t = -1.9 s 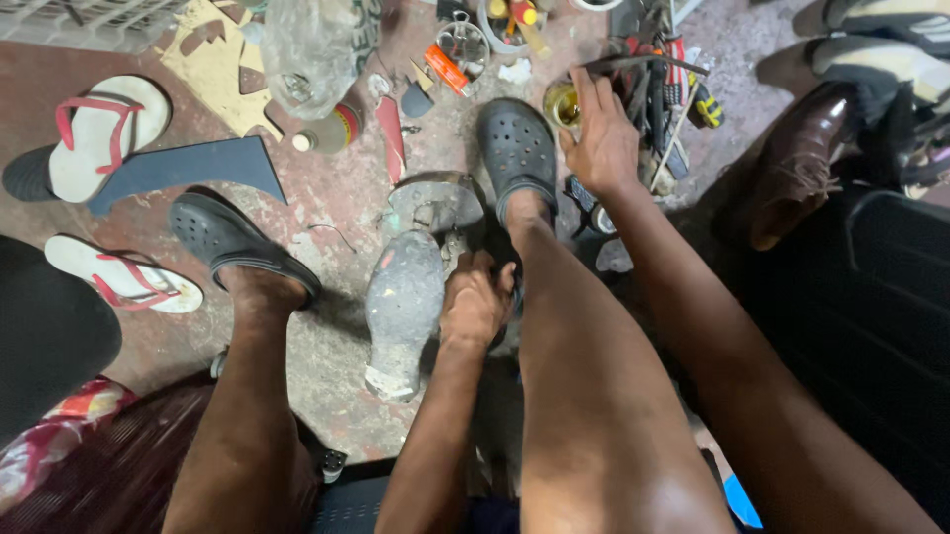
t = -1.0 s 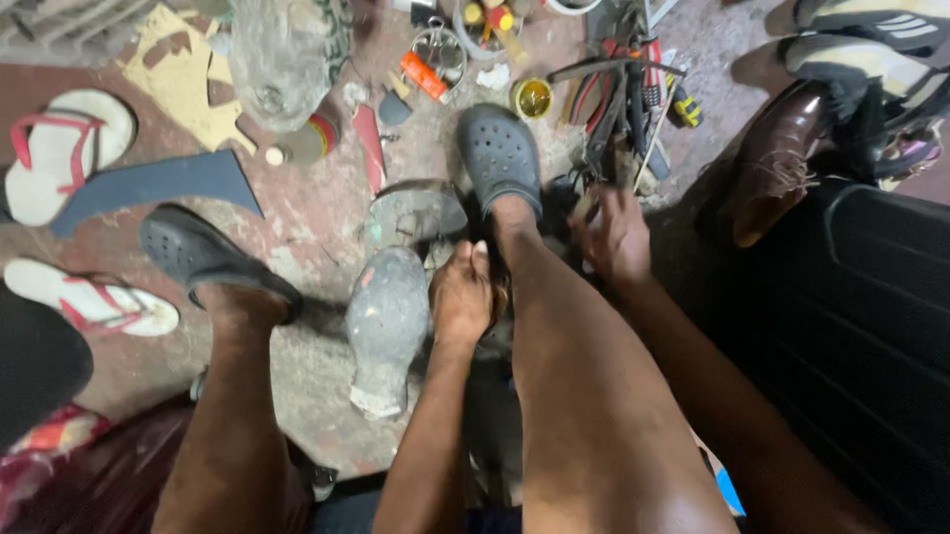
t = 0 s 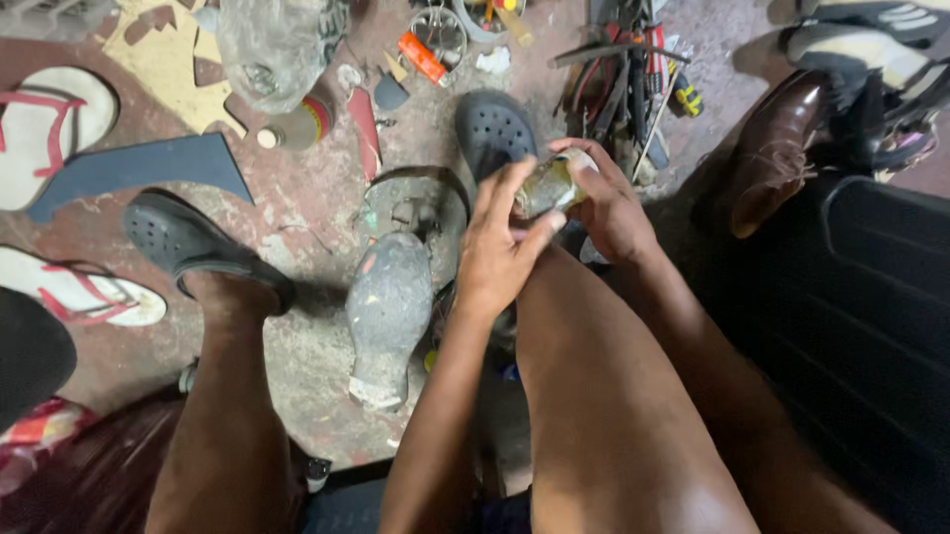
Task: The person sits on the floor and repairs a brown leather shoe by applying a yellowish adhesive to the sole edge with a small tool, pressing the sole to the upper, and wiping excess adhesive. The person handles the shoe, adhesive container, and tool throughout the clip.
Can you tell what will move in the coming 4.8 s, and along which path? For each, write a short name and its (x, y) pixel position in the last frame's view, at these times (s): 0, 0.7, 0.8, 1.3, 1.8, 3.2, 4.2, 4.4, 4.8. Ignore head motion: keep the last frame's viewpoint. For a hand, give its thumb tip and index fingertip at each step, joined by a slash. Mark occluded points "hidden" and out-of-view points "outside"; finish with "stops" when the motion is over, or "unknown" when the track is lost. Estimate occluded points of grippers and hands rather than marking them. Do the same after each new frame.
small jar of yellowish adhesive: (545, 188) (555, 197) (542, 207) (556, 202) (761, 25) (796, 238) stops
white-rimmed jar lid: (573, 178) (581, 193) (561, 194) (586, 195) (770, 14) (826, 249) stops
left hand: (549, 218)/(520, 164) (553, 217)/(531, 175) (529, 205)/(515, 175) (570, 239)/(534, 161) (487, 225)/(481, 261) outside outside outside outside
right hand: (582, 161)/(558, 146) (587, 158)/(565, 169) (578, 176)/(557, 167) (605, 163)/(562, 205) (745, 42)/outside outside outside outside outside

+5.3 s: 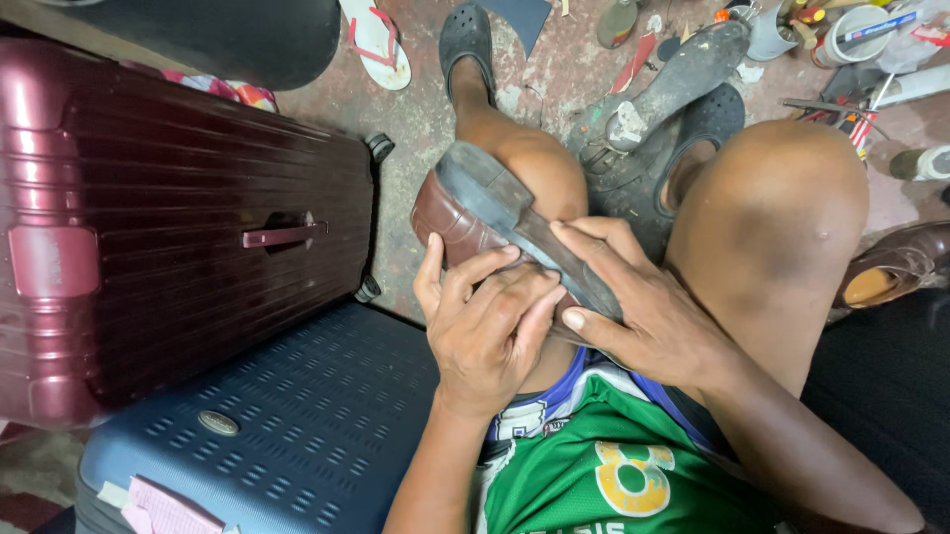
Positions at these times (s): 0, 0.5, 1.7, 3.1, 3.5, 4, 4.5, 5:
brown leather shoe: (508, 242) (508, 272) (533, 283) (552, 275) (551, 277) (552, 282) (522, 275) (508, 265)
left hand: (556, 292)/(546, 281) (533, 327)/(523, 301) (562, 287)/(549, 254) (581, 266)/(556, 247) (577, 267)/(553, 248) (580, 270)/(557, 248) (432, 309)/(444, 308) (510, 275)/(512, 257)
right hand: (570, 316)/(561, 223) (559, 354)/(550, 239) (578, 298)/(573, 241) (597, 288)/(599, 243) (597, 283)/(597, 245) (600, 280)/(598, 247) (602, 286)/(599, 254) (584, 304)/(589, 276)

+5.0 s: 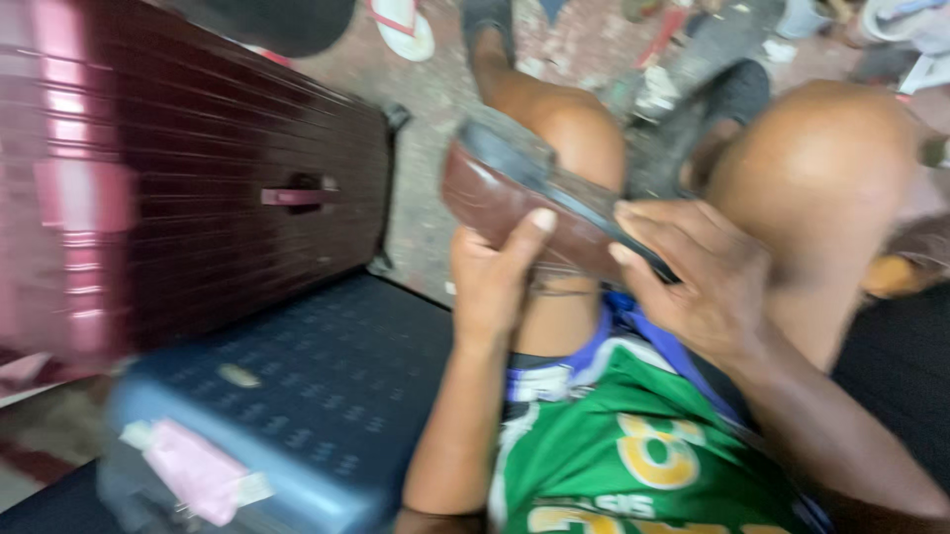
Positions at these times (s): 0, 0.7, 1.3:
brown leather shoe: (546, 211) (491, 250) (471, 337)
left hand: (548, 221)/(549, 205) (507, 262)/(507, 238) (461, 349)/(451, 307)
right hand: (624, 251)/(632, 220) (567, 297)/(571, 278) (522, 424)/(520, 365)

